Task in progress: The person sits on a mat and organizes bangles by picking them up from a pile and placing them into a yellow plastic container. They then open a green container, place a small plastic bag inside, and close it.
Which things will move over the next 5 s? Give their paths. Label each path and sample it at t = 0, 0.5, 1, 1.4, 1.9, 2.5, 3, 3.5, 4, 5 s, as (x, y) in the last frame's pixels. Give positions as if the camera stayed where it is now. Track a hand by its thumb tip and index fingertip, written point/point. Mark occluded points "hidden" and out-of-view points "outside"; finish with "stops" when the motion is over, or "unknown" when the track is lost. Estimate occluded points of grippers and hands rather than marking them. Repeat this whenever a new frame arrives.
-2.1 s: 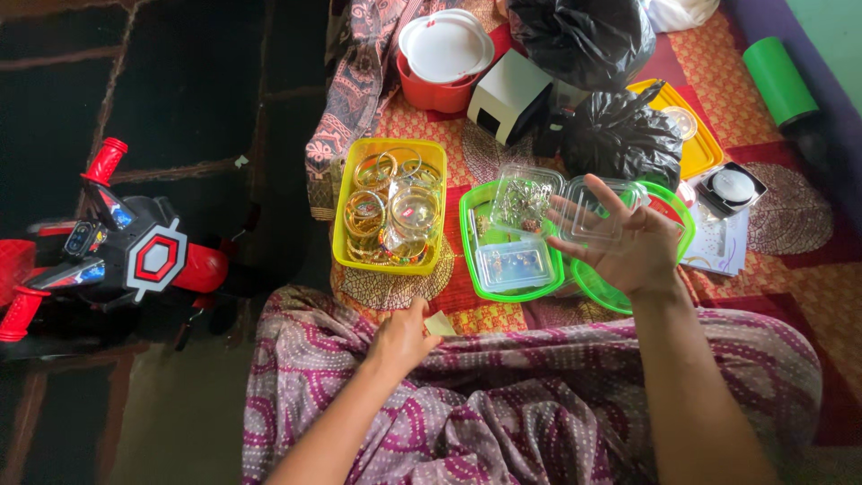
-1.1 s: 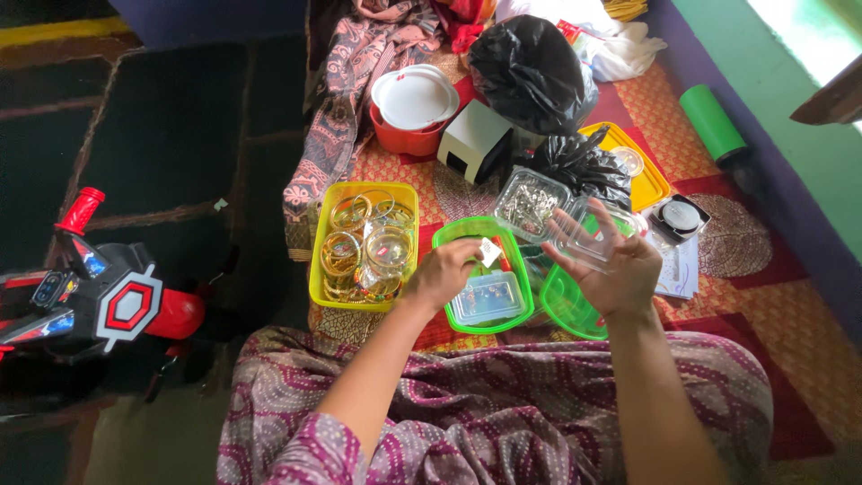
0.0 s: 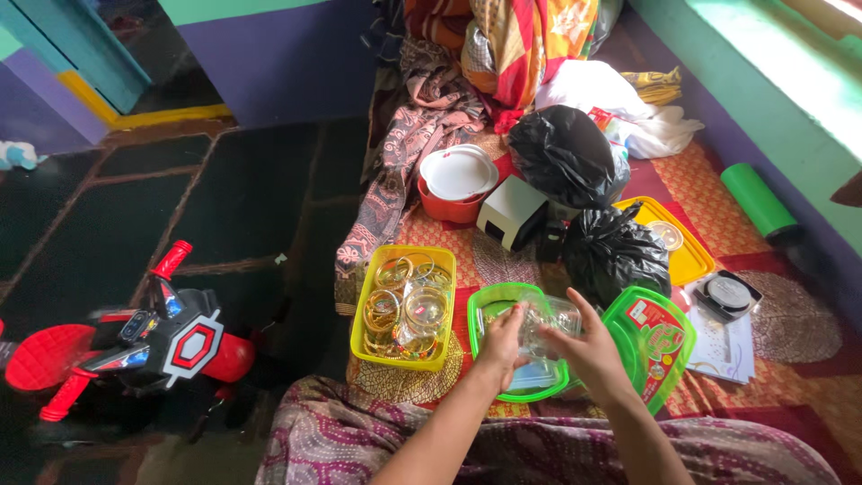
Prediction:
clear hinged plastic box: (536, 323) (549, 347) (557, 357) (562, 337) (558, 353) (556, 354) (564, 349) (567, 347) (572, 341) (572, 330)
left hand: (517, 308)/(529, 303) (539, 310)/(539, 322) (545, 318)/(542, 329) (546, 317)/(541, 327) (551, 332)/(547, 336) (555, 327)/(553, 332) (551, 327)/(542, 337) (540, 329)/(536, 336) (539, 325)/(537, 334) (553, 333)/(547, 339)
right hand: (545, 329)/(567, 295) (576, 315)/(566, 319) (577, 323)/(569, 325) (586, 311)/(577, 314) (570, 323)/(564, 321) (568, 321)/(560, 320) (576, 313)/(569, 311) (582, 312)/(576, 311) (590, 307)/(586, 305) (600, 307)/(598, 305)

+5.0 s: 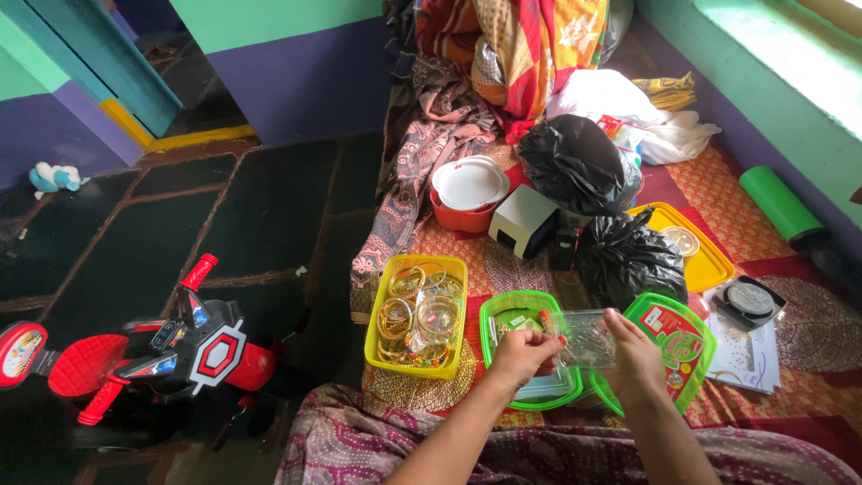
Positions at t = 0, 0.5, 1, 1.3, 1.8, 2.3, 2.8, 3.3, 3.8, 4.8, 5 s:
clear hinged plastic box: (582, 338) (588, 341) (587, 339) (582, 342) (578, 343) (549, 330) (519, 335) (519, 335) (519, 335) hidden hidden
green plastic container: (529, 350) (529, 350) (529, 350) (529, 350) (529, 350) (529, 350) (529, 350) (529, 350) (518, 357) (520, 363) (518, 365)
green lid with red label: (659, 354) (659, 354) (659, 354) (659, 354) (659, 354) (659, 354) (643, 369) (639, 369) (667, 369) (523, 354) (520, 356)
left hand: (562, 342)/(557, 348) (569, 353)/(563, 363) (574, 354)/(560, 354) (568, 353)/(554, 357) (555, 331)/(548, 342) (524, 315)/(519, 322) (503, 325)/(496, 319) (513, 336)/(515, 311) (480, 349)/(475, 324) (483, 339)/(464, 328) (480, 345)/(468, 326)
right hand: (610, 314)/(608, 312) (615, 317)/(611, 315) (618, 320)/(611, 319) (613, 320)/(606, 322) (605, 316)/(596, 319) (589, 326)/(583, 321) (636, 326)/(638, 306) (644, 343)/(697, 329) (652, 352)/(757, 353) (553, 318)/(559, 300) (539, 330)/(538, 311)

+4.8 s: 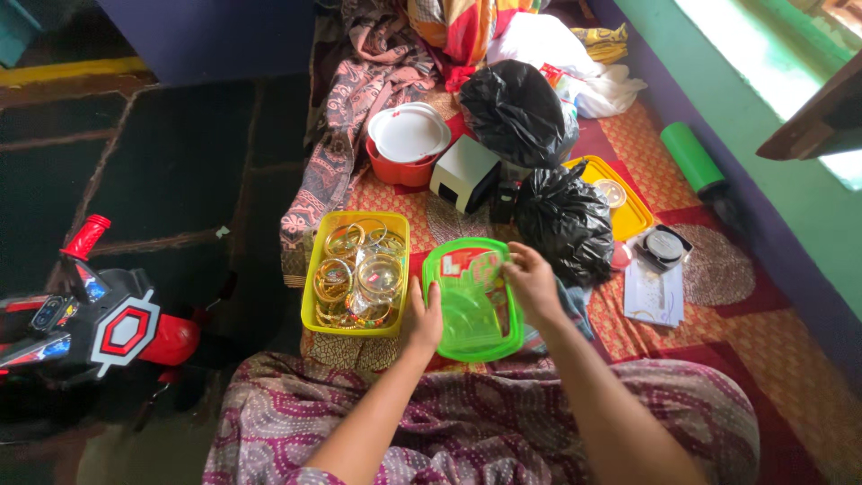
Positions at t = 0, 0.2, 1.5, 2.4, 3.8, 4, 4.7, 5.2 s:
green plastic container: (470, 307) (468, 308) (477, 276) (477, 341) (479, 267) stops
green lid with red label: (473, 298) (469, 300) (477, 265) (477, 334) (480, 261) stops
yellow plastic lid: (613, 198) (613, 198) (613, 198) (613, 198) (613, 198) (608, 198) (672, 188) (541, 220)
small round clear-topped jar: (609, 194) (609, 194) (609, 194) (609, 194) (609, 194) (617, 197) (633, 307) (633, 308)
left hand: (434, 286)/(413, 275) (430, 291)/(418, 273) (456, 284)/(454, 284) (451, 259)/(456, 274) (601, 235)/(609, 199) (607, 226)/(608, 194) (624, 339)/(635, 272) (460, 261)/(472, 247)
right hand: (503, 263)/(509, 246) (489, 275)/(489, 256) (510, 274)/(508, 276) (499, 274)/(486, 288) (626, 236)/(644, 225) (627, 236)/(639, 227) (694, 246)/(692, 236) (521, 294)/(534, 269)

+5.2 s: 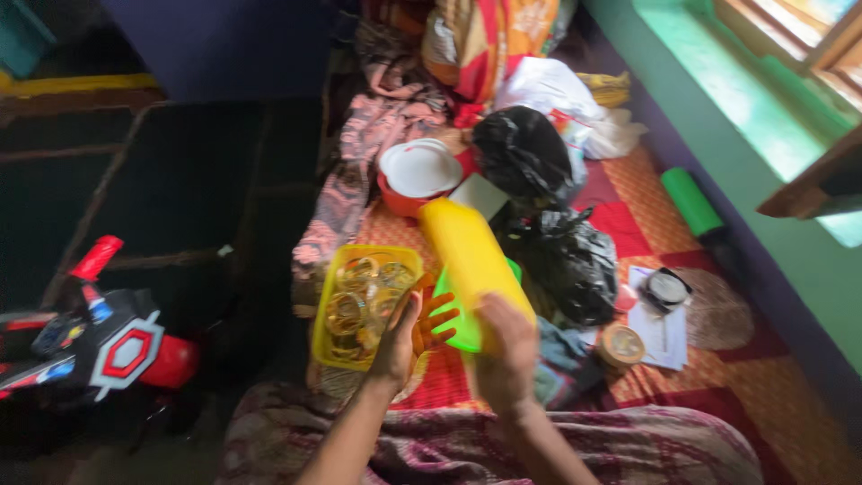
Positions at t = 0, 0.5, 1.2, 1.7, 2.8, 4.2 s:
yellow plastic lid: (478, 276) (338, 314) (338, 328) (342, 325) (333, 322) (348, 322)
left hand: (419, 304)/(429, 288) (320, 287)/(321, 283) (310, 268)/(314, 263) (304, 285)/(304, 284) (317, 368)/(301, 371) (319, 364)/(305, 370)
right hand: (480, 334)/(488, 308) (370, 309)/(396, 275) (358, 319)/(374, 284) (361, 320)/(384, 286) (371, 359)/(372, 372) (385, 360)/(394, 374)

